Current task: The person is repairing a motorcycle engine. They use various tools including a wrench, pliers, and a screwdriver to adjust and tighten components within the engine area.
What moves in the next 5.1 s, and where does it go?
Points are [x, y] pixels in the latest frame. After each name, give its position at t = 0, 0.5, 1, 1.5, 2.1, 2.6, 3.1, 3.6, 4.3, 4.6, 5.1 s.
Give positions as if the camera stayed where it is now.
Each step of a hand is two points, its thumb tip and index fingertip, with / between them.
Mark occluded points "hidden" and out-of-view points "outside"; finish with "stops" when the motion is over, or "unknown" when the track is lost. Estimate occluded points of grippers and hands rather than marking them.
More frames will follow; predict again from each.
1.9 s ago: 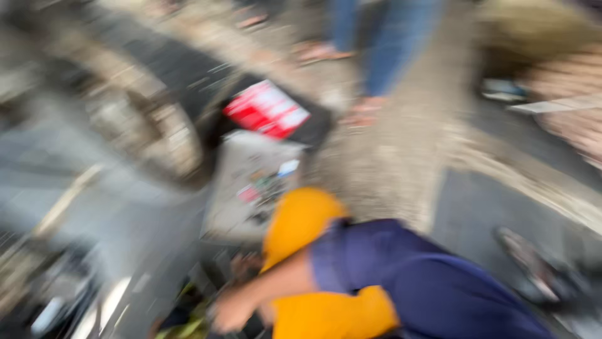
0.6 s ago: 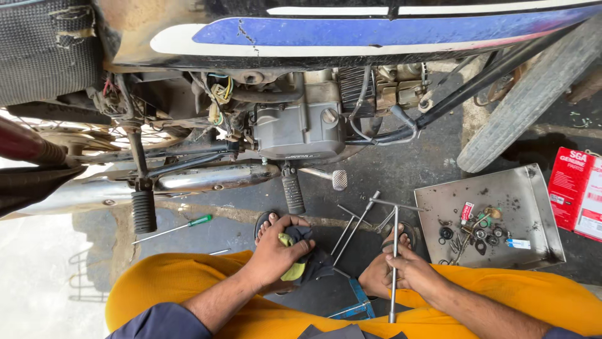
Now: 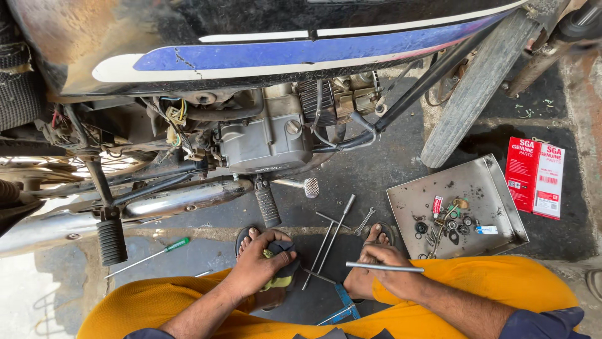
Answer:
steel T-handle socket wrench: [384, 267] [370, 284] [305, 270] [307, 244] stops
black and yellow-green rag: [281, 267] [300, 266] stops
left hand: [293, 256]/[288, 242] [258, 200]/[262, 191] [214, 153]/[171, 150] [211, 141]/[203, 148] [207, 156]/[209, 159] [220, 160]/[215, 157] [202, 148]/[198, 151] [218, 128]/[215, 117] [213, 141]/[201, 147] [220, 133]/[208, 129] [219, 132]/[210, 124]
right hand: [363, 261]/[369, 265] [343, 293]/[352, 287] [313, 288]/[313, 276] [311, 271]/[305, 255] [338, 260]/[325, 237] [339, 261]/[324, 238] [340, 258]/[324, 234] [344, 262]/[330, 238] [351, 262]/[335, 236] [345, 263]/[328, 239] [349, 260]/[329, 236]

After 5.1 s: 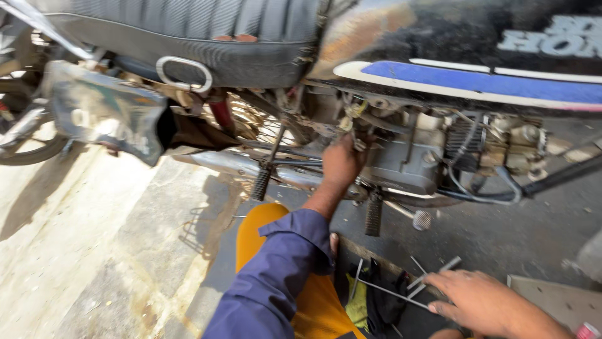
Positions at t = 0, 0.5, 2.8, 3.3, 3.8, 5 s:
right hand: [435, 308]/[423, 278] [430, 321]/[425, 291] [423, 297]/[424, 280] [431, 295]/[437, 283] [432, 281]/[435, 263] [444, 100]/[445, 98]

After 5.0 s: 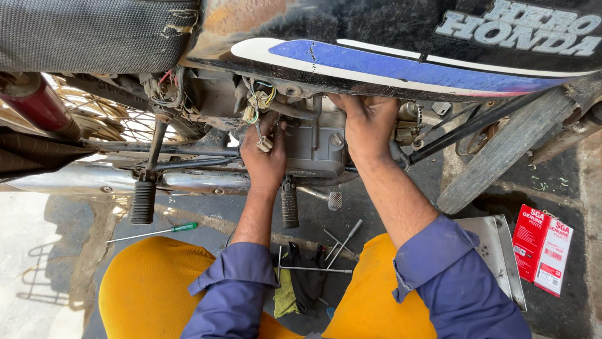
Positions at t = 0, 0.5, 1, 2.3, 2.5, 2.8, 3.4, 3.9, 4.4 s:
left hand: [282, 124]/[275, 111] [275, 118]/[285, 112] [286, 118]/[288, 109] [282, 137]/[278, 127] [281, 139]/[276, 126] [282, 142]/[274, 125] [264, 144]/[258, 143] [274, 138]/[266, 132] [266, 138]/[266, 132]
right hand: [342, 87]/[342, 84] [307, 118]/[312, 103] [303, 111]/[324, 102] [358, 85]/[358, 87] [354, 85]/[357, 85] [350, 85]/[355, 80] [305, 162]/[307, 156] [285, 143]/[290, 136] [271, 131]/[281, 135]

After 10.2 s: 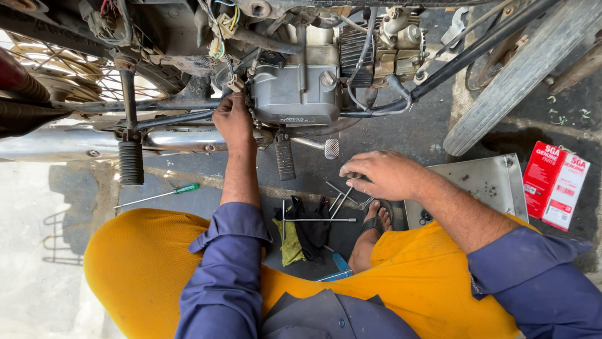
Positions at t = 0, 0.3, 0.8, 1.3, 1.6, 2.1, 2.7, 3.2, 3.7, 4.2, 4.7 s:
steel T-handle socket wrench: [316, 219] [316, 219] [316, 219] [316, 219] [316, 219] [316, 219] [316, 219] [316, 219] [318, 221] [331, 222] [316, 224]
left hand: [238, 88]/[247, 105] [236, 85]/[247, 107] [240, 91]/[247, 91] [237, 91]/[241, 88] [236, 93]/[241, 89] [238, 95]/[240, 88] [238, 93]/[241, 88] [237, 103]/[242, 97] [303, 220]/[292, 218] [326, 245]/[316, 235] [256, 94]/[249, 80]
right hand: [349, 185]/[345, 175] [349, 186]/[345, 176] [314, 145]/[313, 138] [250, 88]/[256, 83] [247, 92]/[256, 87] [246, 89]/[256, 86] [246, 97]/[255, 93] [278, 109]/[275, 101] [422, 165]/[420, 154] [384, 197]/[382, 193] [371, 192]/[365, 187]

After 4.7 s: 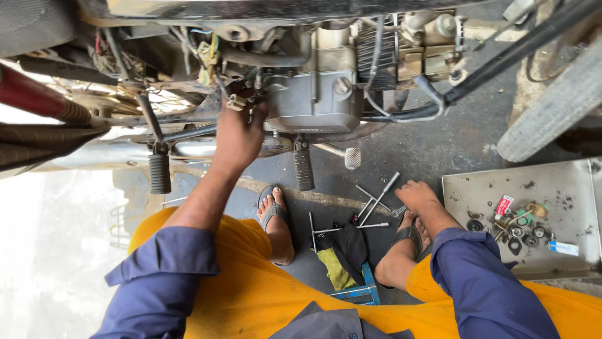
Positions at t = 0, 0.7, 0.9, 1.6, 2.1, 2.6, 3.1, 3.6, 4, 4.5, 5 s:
small steel open-end spanner: [400, 210] [397, 212] [394, 212] [363, 236] [257, 126] [246, 115] [244, 115] [283, 107] [243, 122] [247, 119] [281, 93]
left hand: [260, 107]/[253, 93] [262, 93]/[256, 90] [262, 96]/[255, 91] [262, 98]/[257, 92] [252, 104]/[257, 90] [252, 112]/[253, 95] [253, 111]/[253, 103] [253, 102]/[256, 92] [252, 106]/[252, 96] [253, 107]/[253, 100] [254, 98]/[254, 95]
right hand: [405, 200]/[398, 193] [404, 210]/[402, 204] [398, 216]/[397, 202] [371, 237]/[377, 236] [253, 108]/[248, 107] [253, 96]/[243, 99] [250, 94]/[241, 97] [276, 98]/[268, 107] [246, 103]/[237, 104] [250, 100]/[243, 102] [280, 92]/[283, 94]

